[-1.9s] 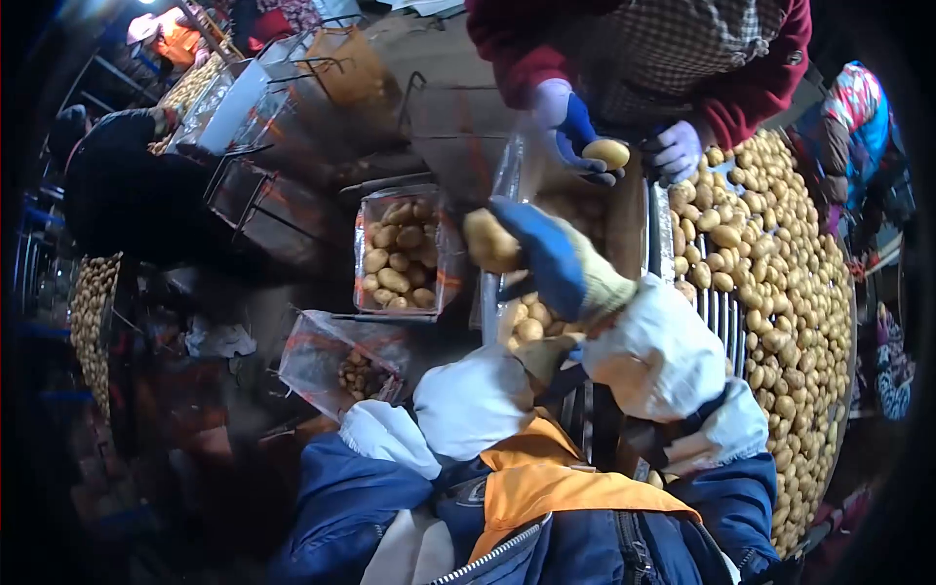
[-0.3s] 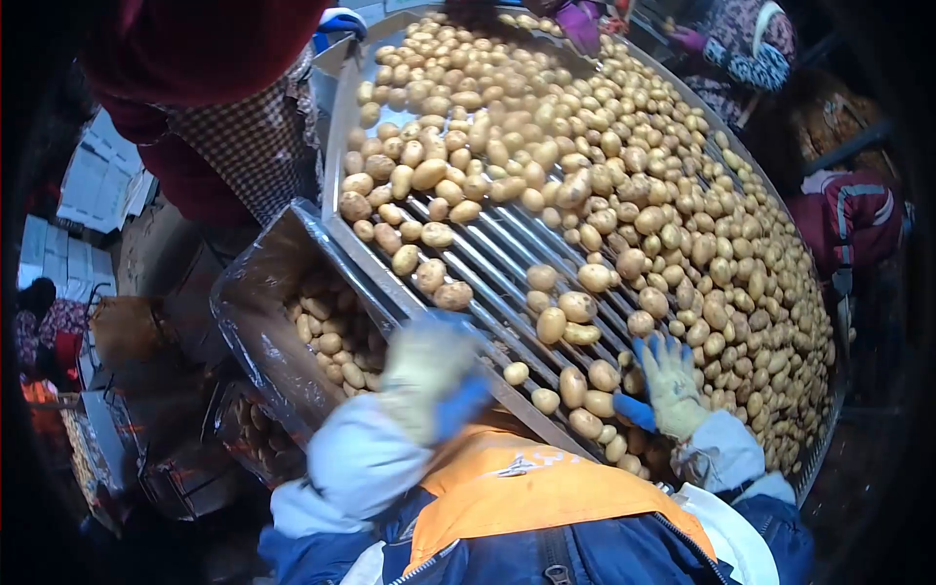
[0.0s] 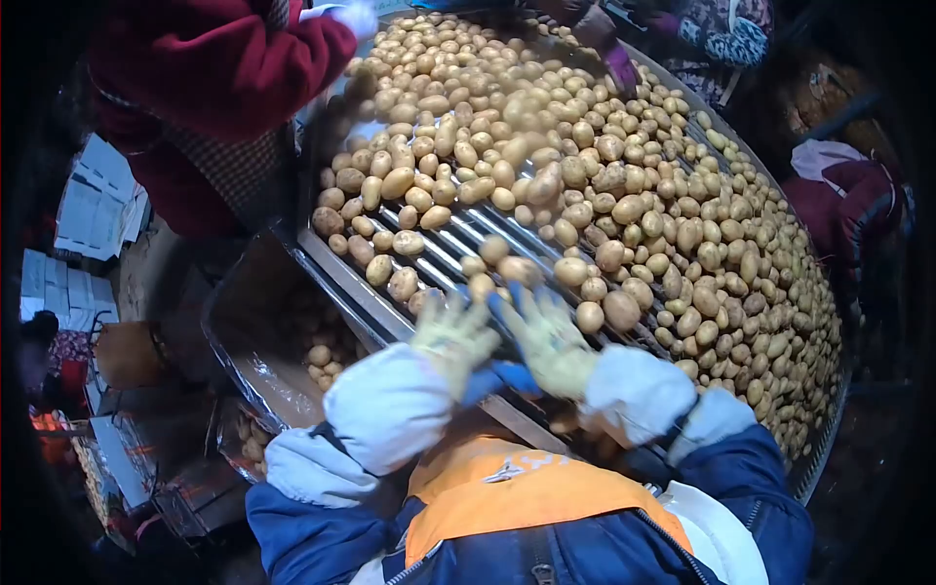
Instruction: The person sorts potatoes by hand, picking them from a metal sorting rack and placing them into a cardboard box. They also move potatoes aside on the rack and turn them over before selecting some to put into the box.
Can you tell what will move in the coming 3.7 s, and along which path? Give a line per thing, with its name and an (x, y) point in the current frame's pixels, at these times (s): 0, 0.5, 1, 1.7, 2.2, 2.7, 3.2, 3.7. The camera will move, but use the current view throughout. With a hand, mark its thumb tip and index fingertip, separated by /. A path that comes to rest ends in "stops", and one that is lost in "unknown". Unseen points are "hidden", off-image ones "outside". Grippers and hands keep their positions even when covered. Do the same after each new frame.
handful of small potatoes: hidden hidden hidden (536, 285) (499, 328) (452, 370) (387, 383) (381, 349)
left hand: (503, 375)/(502, 326) (463, 268)/(463, 244) (526, 274)/(541, 250) (550, 275)/(542, 279) (480, 280)/(515, 285) (450, 312)/(464, 321) (376, 331)/(395, 353) (368, 302)/(394, 295)
right hand: (501, 365)/(497, 298) (576, 260)/(577, 244) (559, 276)/(556, 262) (603, 321)/(594, 304) (539, 282)/(537, 230) (535, 276)/(524, 258) (466, 178)/(461, 168) (465, 162)/(471, 166)

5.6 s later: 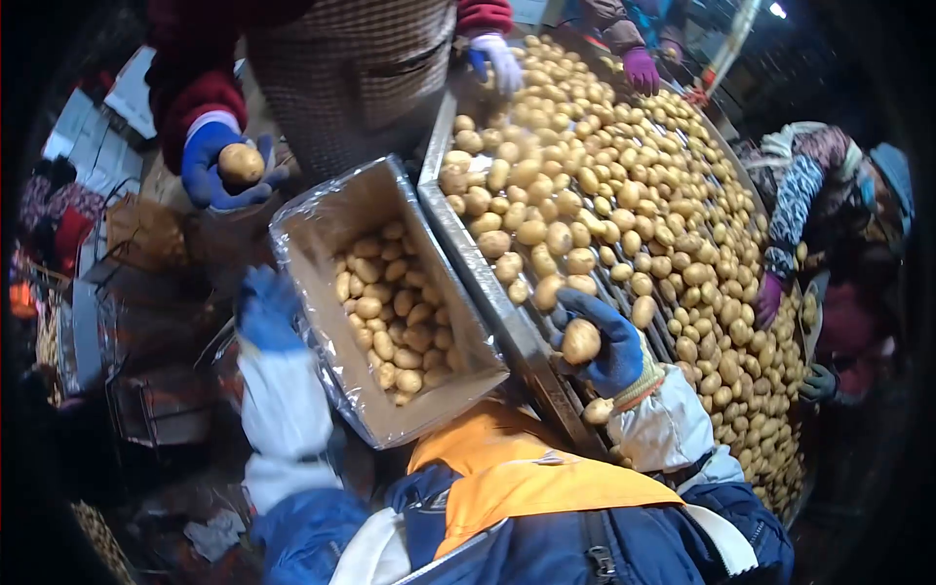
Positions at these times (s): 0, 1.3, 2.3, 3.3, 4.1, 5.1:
oval tan potato: (581, 341) (512, 363) (284, 418) hidden hidden hidden
large round potato: hidden (683, 377) (258, 368) hidden hidden hidden
left hand: (249, 285)/(255, 270) (531, 310)/(534, 304) (253, 369)/(266, 360) (551, 304)/(563, 259) (601, 308)/(601, 290) (574, 310)/(586, 273)
right hand: (565, 354)/(567, 300) (715, 333)/(719, 327) (605, 329)/(612, 282) (586, 314)/(589, 275) (602, 201)/(594, 183) (635, 291)/(608, 318)

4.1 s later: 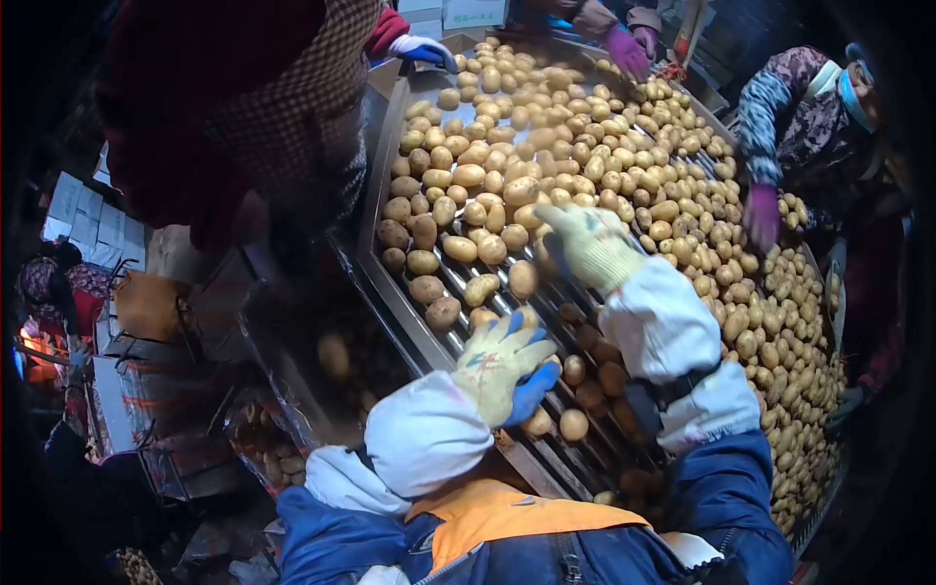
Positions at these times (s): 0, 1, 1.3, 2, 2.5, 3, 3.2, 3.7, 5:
round yellow potato: hidden (500, 384) (402, 443) hidden hidden hidden hidden hidden hidden
oval tan potato: hidden hidden hidden hidden hidden hidden hidden (533, 388) (347, 380)
left hand: (550, 374)/(551, 351) (484, 406)/(514, 349) (380, 463)/(404, 423) (345, 513)/(353, 514) (505, 358)/(502, 316) (490, 353)/(492, 317) (550, 425)/(562, 395) (510, 394)/(515, 378) (330, 363)/(351, 365)
right hand: (552, 239)/(539, 219) (565, 373)/(541, 399) (572, 381)/(550, 379) (563, 402)/(576, 363) (511, 375)/(516, 316) (630, 347)/(660, 312) (589, 375)/(618, 335) (596, 235)/(611, 205) (479, 275)/(480, 255)

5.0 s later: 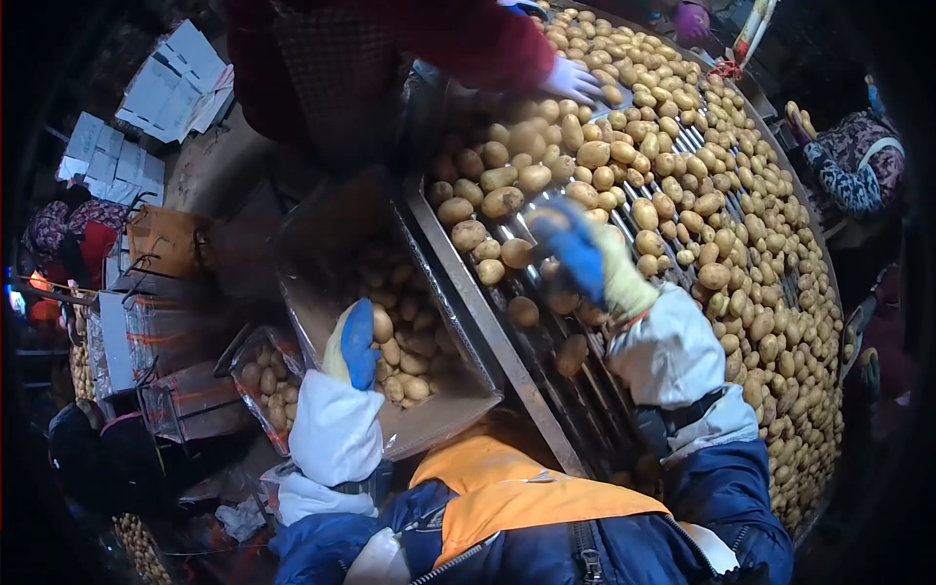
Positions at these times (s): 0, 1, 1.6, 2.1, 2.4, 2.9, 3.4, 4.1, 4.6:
round yellow potato: hidden (571, 276) (554, 290) (374, 328) hidden hidden hidden hidden hidden
oblong yellow potato: hidden hidden hidden hidden hidden hidden (604, 261) (607, 258) (501, 355)
left hand: (365, 303)/(384, 308) (596, 320)/(595, 303) (543, 256)/(559, 250) (365, 301)/(371, 299) (453, 319)/(426, 279) (601, 347)/(635, 319) (565, 274)/(566, 243) (570, 282)/(582, 287) (508, 302)/(524, 323)
right hand: (541, 226)/(539, 208) (593, 164)/(582, 143) (595, 196)/(601, 172) (570, 283)/(564, 250) (696, 264)/(721, 234) (681, 255)/(698, 234) (662, 288)/(661, 263) (635, 251)/(639, 217) (596, 249)/(593, 232)

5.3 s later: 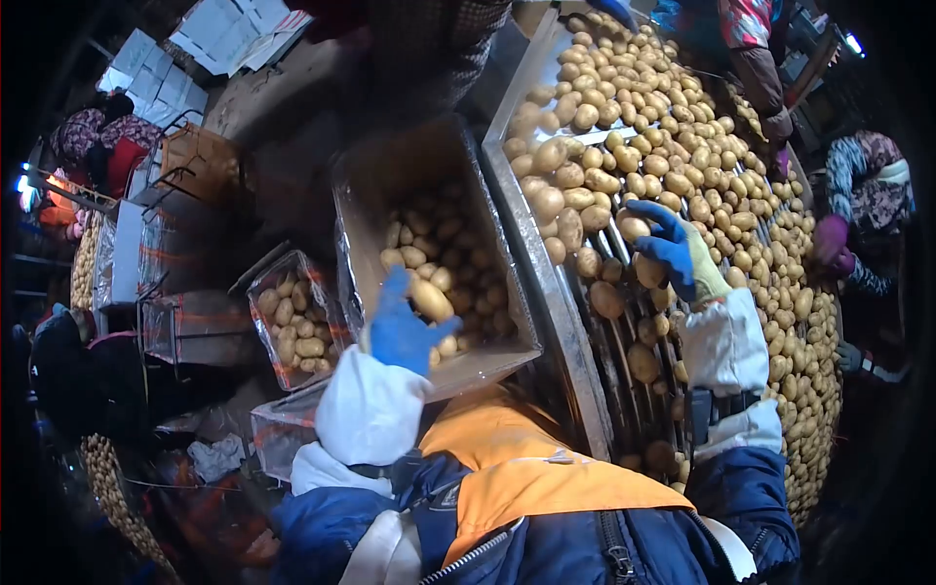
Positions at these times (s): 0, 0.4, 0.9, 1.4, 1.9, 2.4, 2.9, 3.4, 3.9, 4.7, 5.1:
oblong yellow potato: (430, 300) (451, 231) hidden hidden hidden hidden hidden hidden hidden hidden hidden
oval golden potato: hidden hidden hidden hidden hidden (569, 211) (569, 211) (553, 287) (502, 279) hidden hidden
pair of round potatoes: hidden hidden hidden hidden hidden hidden hidden hidden hidden (575, 367) (497, 307)
left hand: (402, 273)/(436, 272) (378, 285)/(405, 292) (588, 213)/(559, 153) (619, 288)/(635, 240) (633, 252)/(638, 221) (613, 289)/(613, 247) (616, 276)/(623, 235) (546, 248)/(567, 252) (465, 258)/(505, 249) (496, 326)/(520, 288) (431, 344)/(450, 358)
right hand: (635, 243)/(625, 208) (556, 216)/(553, 178) (623, 317)/(635, 276) (640, 354)/(658, 305) (663, 215)/(668, 204) (603, 108)/(611, 101) (603, 119)/(614, 111) (611, 169)/(612, 165) (590, 155)/(598, 142) (600, 319)/(538, 342) (516, 282)/(477, 271)

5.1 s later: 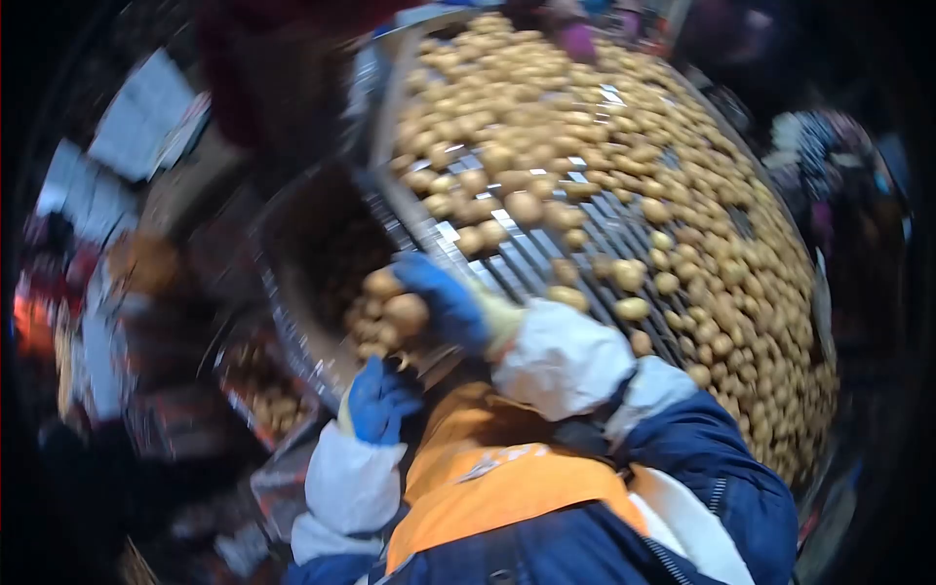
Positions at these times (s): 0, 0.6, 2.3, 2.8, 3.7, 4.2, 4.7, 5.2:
left hand: (367, 359)/(387, 366) (690, 462)/(726, 449) (687, 435)/(711, 433) (628, 385)/(644, 372) (583, 356)/(631, 345) (587, 307)/(617, 278) (602, 203)/(621, 192) (605, 213)/(615, 197)
right hand: (402, 271)/(373, 276) (809, 393)/(796, 394) (768, 460)/(760, 471) (700, 332)/(715, 318) (615, 367)/(639, 317) (646, 285)/(651, 265) (653, 208)/(653, 186) (660, 200)/(658, 179)

